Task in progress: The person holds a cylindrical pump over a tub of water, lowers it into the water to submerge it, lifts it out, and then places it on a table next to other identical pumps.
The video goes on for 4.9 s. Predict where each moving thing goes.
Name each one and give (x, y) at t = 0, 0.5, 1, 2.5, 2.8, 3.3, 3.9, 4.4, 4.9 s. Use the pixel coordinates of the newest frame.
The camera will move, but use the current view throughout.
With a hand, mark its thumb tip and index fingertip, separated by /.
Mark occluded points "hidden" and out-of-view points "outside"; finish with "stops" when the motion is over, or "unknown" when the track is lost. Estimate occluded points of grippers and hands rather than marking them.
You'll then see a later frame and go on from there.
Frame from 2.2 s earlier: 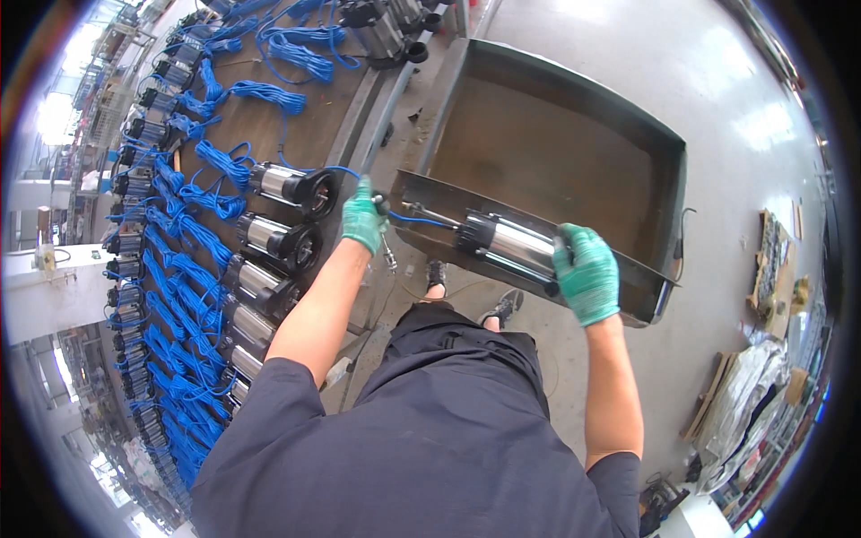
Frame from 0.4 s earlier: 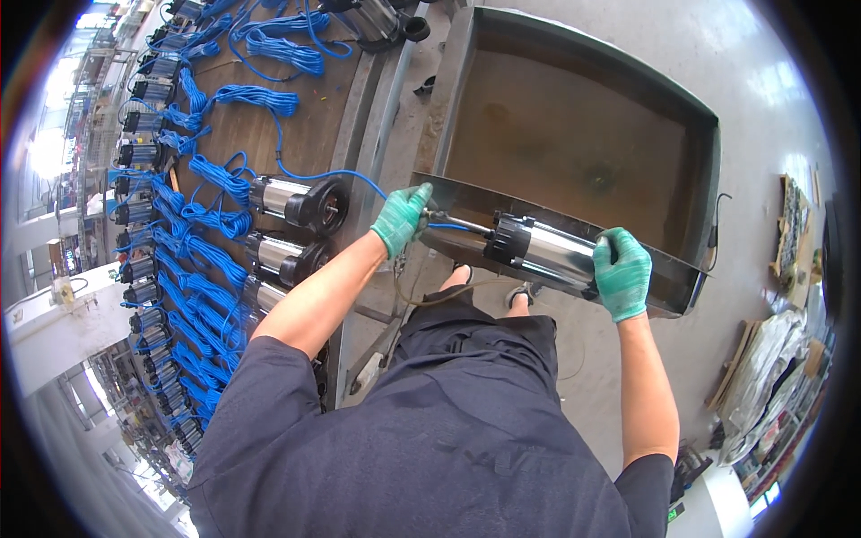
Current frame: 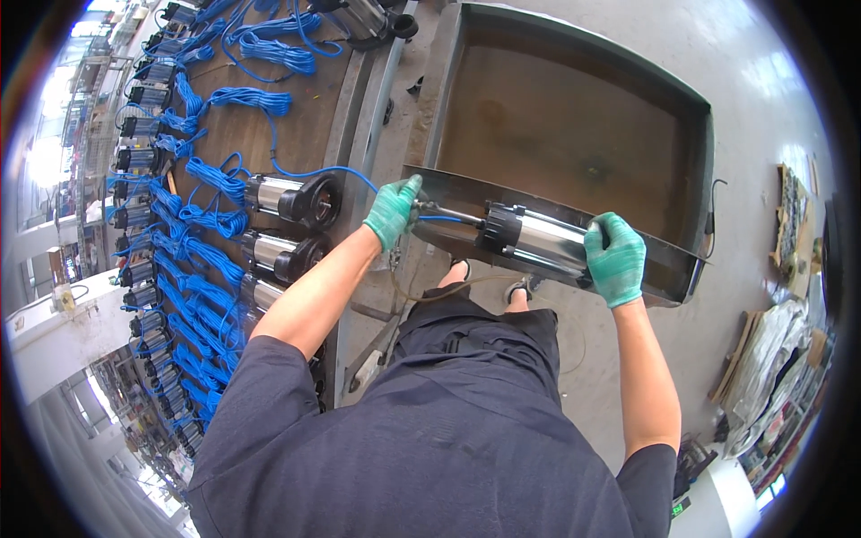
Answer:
steel and black cylindrical pump with blue cable: (542, 242) (573, 252) (535, 243) (622, 180) (592, 168) (567, 156) stops
metal air hose nozzle: (420, 208) (567, 277) (678, 280) (700, 278) stops
thin metal valve tube: (459, 215) (473, 229) (443, 211) (540, 134) (527, 141) (503, 136) stops
left hand: (419, 175)/(422, 197) (551, 174)/(574, 199) (494, 242)/(499, 235) (490, 160)/(471, 161) (500, 160)/(492, 158) (489, 157)/(479, 164) (479, 152)/(469, 157) stops
right hand: (596, 224)/(598, 225) (549, 319)/(570, 277) (672, 309)/(677, 307) (667, 185)/(670, 178) (629, 166)/(632, 157) (605, 158)/(607, 147) (675, 206)/(675, 208) stops

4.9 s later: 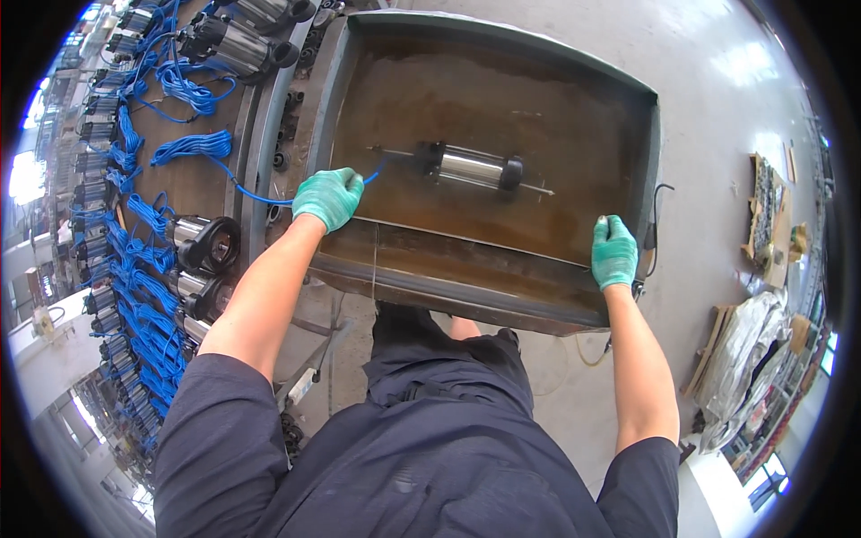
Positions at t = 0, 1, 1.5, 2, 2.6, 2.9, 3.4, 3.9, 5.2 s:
steel and black cylindrical pump with blue cable: (470, 167) (470, 167) (470, 167) (470, 167) (480, 167) (477, 170) (461, 176) (457, 174) (432, 146)
left hand: (358, 176)/(352, 182) (357, 175)/(349, 183) (356, 176)/(349, 180) (356, 173)/(354, 161) (506, 156)/(500, 155) (497, 170)/(483, 160) (473, 185)/(464, 180) (464, 187)/(454, 180) (427, 170)/(419, 171)

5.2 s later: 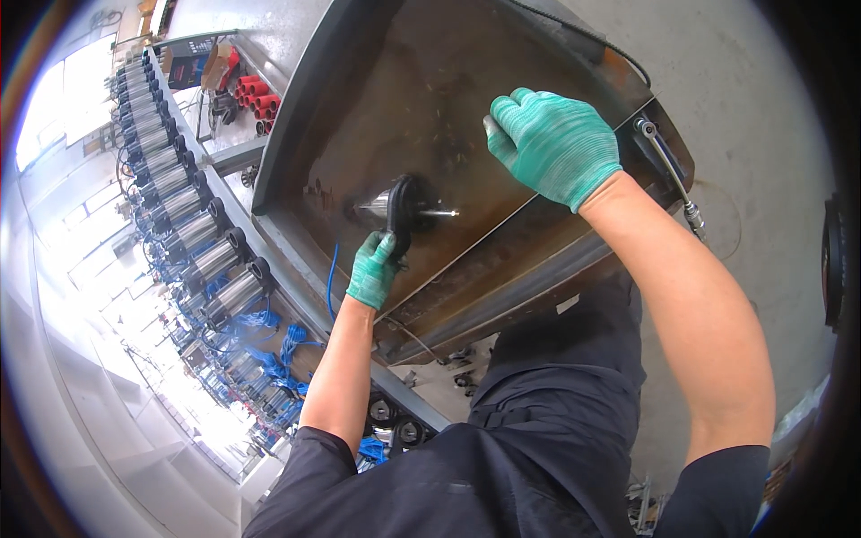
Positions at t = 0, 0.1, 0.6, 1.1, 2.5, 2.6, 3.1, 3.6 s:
left hand: (391, 235)/(395, 235) (388, 233)/(393, 234) (377, 223)/(386, 225) (369, 176)/(373, 188) (359, 271)/(368, 275) (361, 271)/(372, 277) stops
right hand: (497, 118)/(515, 120) (497, 116)/(516, 119) (497, 118)/(510, 115) (499, 114)/(513, 111) (519, 97)/(543, 96) stops

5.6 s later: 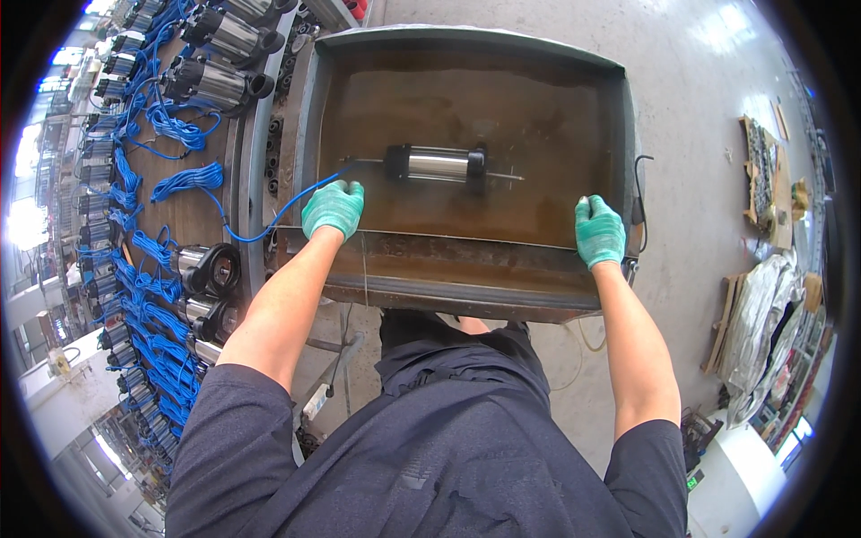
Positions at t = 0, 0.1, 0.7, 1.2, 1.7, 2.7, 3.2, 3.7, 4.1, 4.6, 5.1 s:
steel and black cylindrical pump with blue cable: (436, 164) (436, 164) (436, 164) (436, 164) (436, 164) (436, 164) (436, 164) (435, 165) (434, 166) (434, 168) (415, 228)
thin metal valve tube: (363, 160) (363, 160) (363, 160) (363, 160) (363, 160) (363, 160) (363, 160) (359, 160) (360, 162) (358, 168) (315, 199)

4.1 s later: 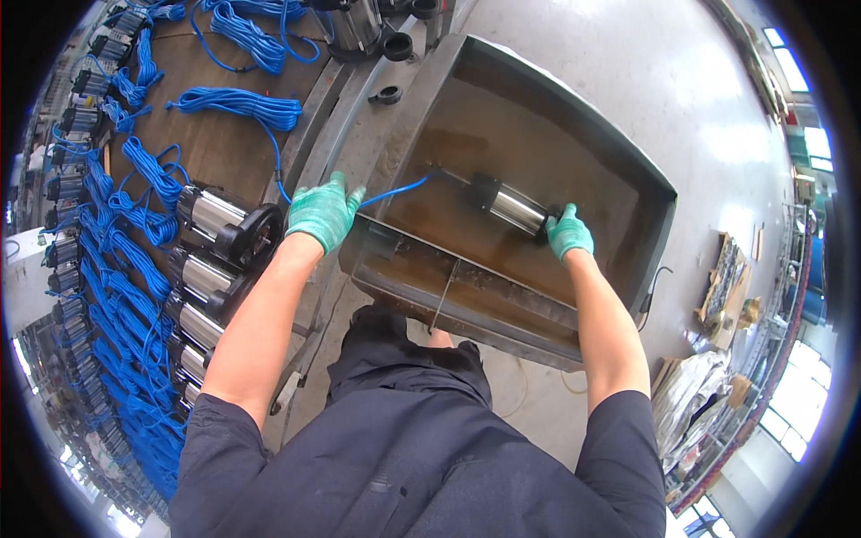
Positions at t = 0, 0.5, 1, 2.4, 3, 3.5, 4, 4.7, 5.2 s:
steel and black cylindrical pump with blue cable: (515, 210) (523, 215) (559, 293) (498, 326) stops
thin metal valve tube: (451, 175) (455, 183) (460, 224) (411, 286) (409, 290) (406, 276) (410, 285) (403, 274) (362, 227)
left hand: (357, 187)/(339, 184) (387, 191)/(367, 175) (407, 270)/(400, 248) (387, 280)/(392, 254) (394, 271)/(398, 248) (394, 283)/(398, 252) (398, 269)/(402, 249) (385, 255)/(382, 258) (364, 217)/(359, 243)
right hand: (552, 217)/(571, 207) (561, 223)/(573, 204) (616, 297)/(618, 286) (542, 330)/(547, 317) (545, 332)/(549, 321) unknown

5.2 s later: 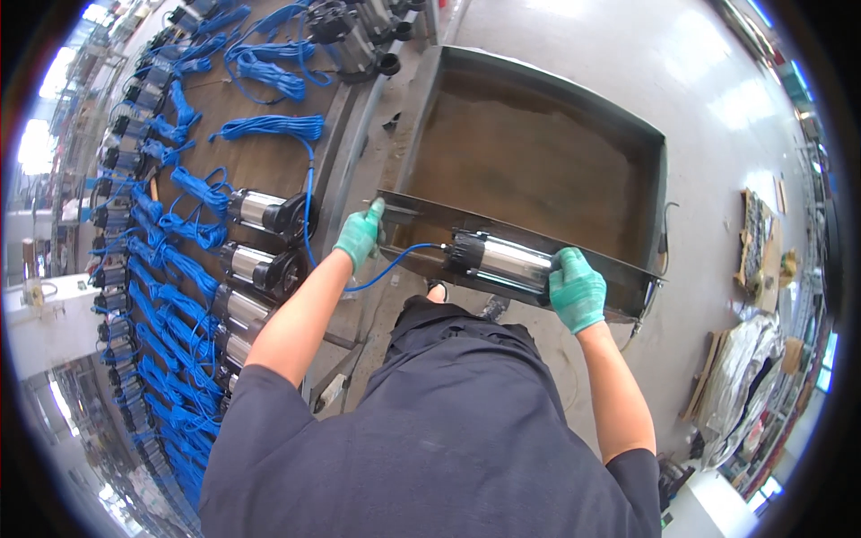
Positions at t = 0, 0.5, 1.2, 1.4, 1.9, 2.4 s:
left hand: (382, 202)/(382, 225) (459, 271)/(442, 230) (461, 274)/(447, 229) stops
right hand: (557, 270)/(559, 261) (568, 298)/(574, 294) (569, 266)/(559, 292) (557, 292)/(559, 290) (574, 271)/(567, 288) (571, 286)/(560, 267)

